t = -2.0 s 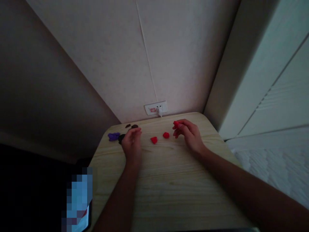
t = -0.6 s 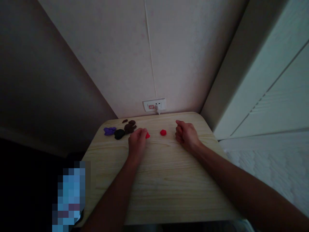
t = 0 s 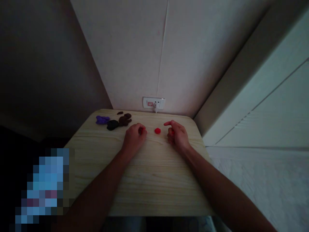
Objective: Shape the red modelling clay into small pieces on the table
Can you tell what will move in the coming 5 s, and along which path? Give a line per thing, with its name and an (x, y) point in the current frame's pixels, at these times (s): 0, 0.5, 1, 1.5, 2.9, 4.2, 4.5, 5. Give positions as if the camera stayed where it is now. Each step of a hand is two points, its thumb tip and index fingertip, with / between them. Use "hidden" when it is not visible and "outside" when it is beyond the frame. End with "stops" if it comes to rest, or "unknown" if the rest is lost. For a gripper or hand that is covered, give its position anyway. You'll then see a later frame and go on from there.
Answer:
large piece of red modelling clay: (171, 132) (173, 134) (173, 131) (173, 131) (159, 130) (159, 130) (159, 131) (157, 132)
left hand: (144, 131)/(146, 131) (145, 130)/(146, 132) (145, 130)/(146, 132) (142, 126)/(143, 127) (159, 133)/(159, 131) (159, 132)/(157, 131) (159, 133)/(158, 132) (163, 135)/(154, 138)
right hand: (171, 120)/(166, 126) (172, 124)/(172, 132) (173, 119)/(174, 130) (172, 121)/(175, 133) (160, 133)/(158, 127) (159, 133)/(159, 127) (160, 133)/(162, 130) (156, 137)/(153, 131)

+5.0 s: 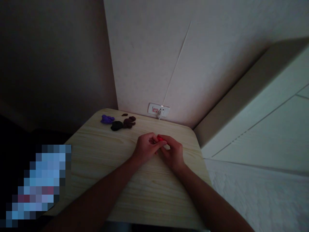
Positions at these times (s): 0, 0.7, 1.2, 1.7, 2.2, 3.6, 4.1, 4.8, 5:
left hand: (167, 142)/(157, 144) (165, 140)/(162, 136) (163, 142)/(161, 139) (160, 136)/(159, 136) (160, 138)/(158, 135) (163, 140)/(163, 139) (163, 138)/(162, 137) stops
right hand: (159, 143)/(157, 136) (161, 142)/(163, 132) (160, 142)/(162, 143) (158, 144)/(158, 133) (165, 137)/(165, 131) (164, 138)/(163, 137) (163, 139)/(163, 137) (162, 139)/(162, 135) (161, 139)/(161, 138)

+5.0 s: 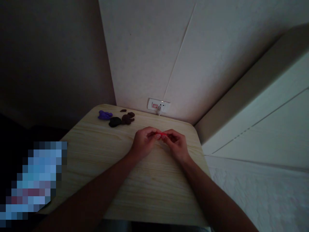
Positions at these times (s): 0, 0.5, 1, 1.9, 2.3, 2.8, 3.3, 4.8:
right hand: (161, 136)/(161, 135) (162, 137)/(162, 131) (163, 137)/(165, 128) (163, 136)/(161, 131) (162, 137)/(164, 133) (160, 139)/(161, 135) (163, 136)/(162, 132) (161, 139)/(164, 132)

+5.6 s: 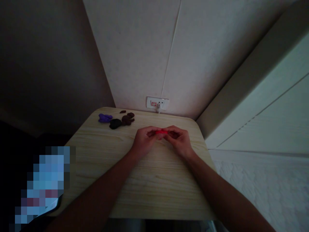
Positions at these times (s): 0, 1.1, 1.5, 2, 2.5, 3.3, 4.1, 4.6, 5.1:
right hand: (162, 136)/(163, 130) (163, 133)/(160, 129) (163, 134)/(161, 131) (164, 133)/(165, 127) (165, 131)/(163, 125) (161, 136)/(163, 133) (162, 134)/(163, 136) (161, 136)/(161, 138) (164, 133)/(161, 143)

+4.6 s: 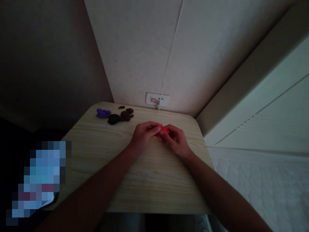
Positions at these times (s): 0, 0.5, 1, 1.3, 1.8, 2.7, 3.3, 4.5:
large piece of red modelling clay: (163, 129) (161, 128) (162, 128) (161, 129) (185, 119) (179, 121) (161, 127) (161, 126)
left hand: (162, 128)/(162, 127) (163, 127)/(163, 130) (166, 130)/(164, 128) (165, 130)/(162, 130) (135, 116)/(143, 117) (139, 117)/(144, 120) (163, 129)/(164, 125) (161, 127)/(162, 122)
right hand: (160, 133)/(160, 135) (163, 130)/(160, 140) (167, 126)/(162, 139) (161, 133)/(159, 136) (191, 118)/(179, 125) (185, 118)/(173, 128) (163, 131)/(161, 137) (162, 130)/(161, 129)

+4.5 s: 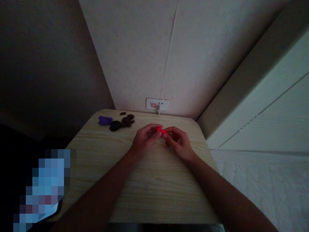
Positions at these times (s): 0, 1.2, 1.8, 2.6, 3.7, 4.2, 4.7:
left hand: (162, 133)/(162, 127) (165, 139)/(165, 136) (161, 134)/(163, 132) (161, 132)/(160, 129) (163, 135)/(162, 135) (163, 132)/(160, 135) (160, 129)/(161, 130)

